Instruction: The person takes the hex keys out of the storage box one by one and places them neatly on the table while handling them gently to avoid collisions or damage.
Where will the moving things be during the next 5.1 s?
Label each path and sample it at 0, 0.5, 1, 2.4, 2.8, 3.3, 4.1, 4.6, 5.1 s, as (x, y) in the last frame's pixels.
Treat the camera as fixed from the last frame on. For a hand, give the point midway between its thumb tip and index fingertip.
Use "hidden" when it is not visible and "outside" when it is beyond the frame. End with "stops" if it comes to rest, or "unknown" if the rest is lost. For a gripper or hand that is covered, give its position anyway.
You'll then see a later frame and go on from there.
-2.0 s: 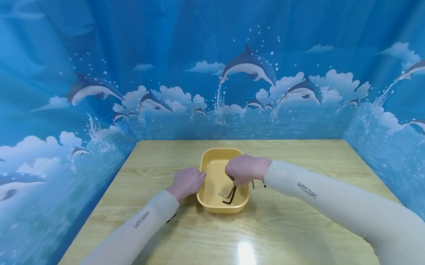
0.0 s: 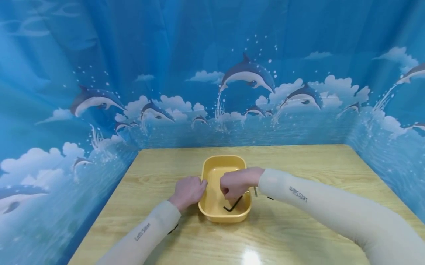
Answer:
silver hex key: hidden (246, 187) (271, 184) (296, 187) stops
right hand: (229, 197) (236, 184) (260, 170) (292, 182) (291, 181) (292, 183) (294, 181) (281, 171) (249, 177)

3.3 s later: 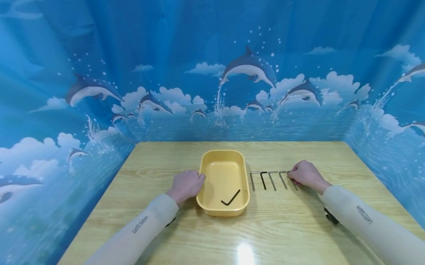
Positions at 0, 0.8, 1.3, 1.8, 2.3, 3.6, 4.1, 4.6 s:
black hex key: (233, 199) (233, 199) (233, 199) (233, 199) (233, 199) (230, 191) (259, 174) (284, 175)
right hand: (290, 179) (292, 177) (280, 167) (248, 173) (229, 189) (232, 192) (257, 173) (283, 174)

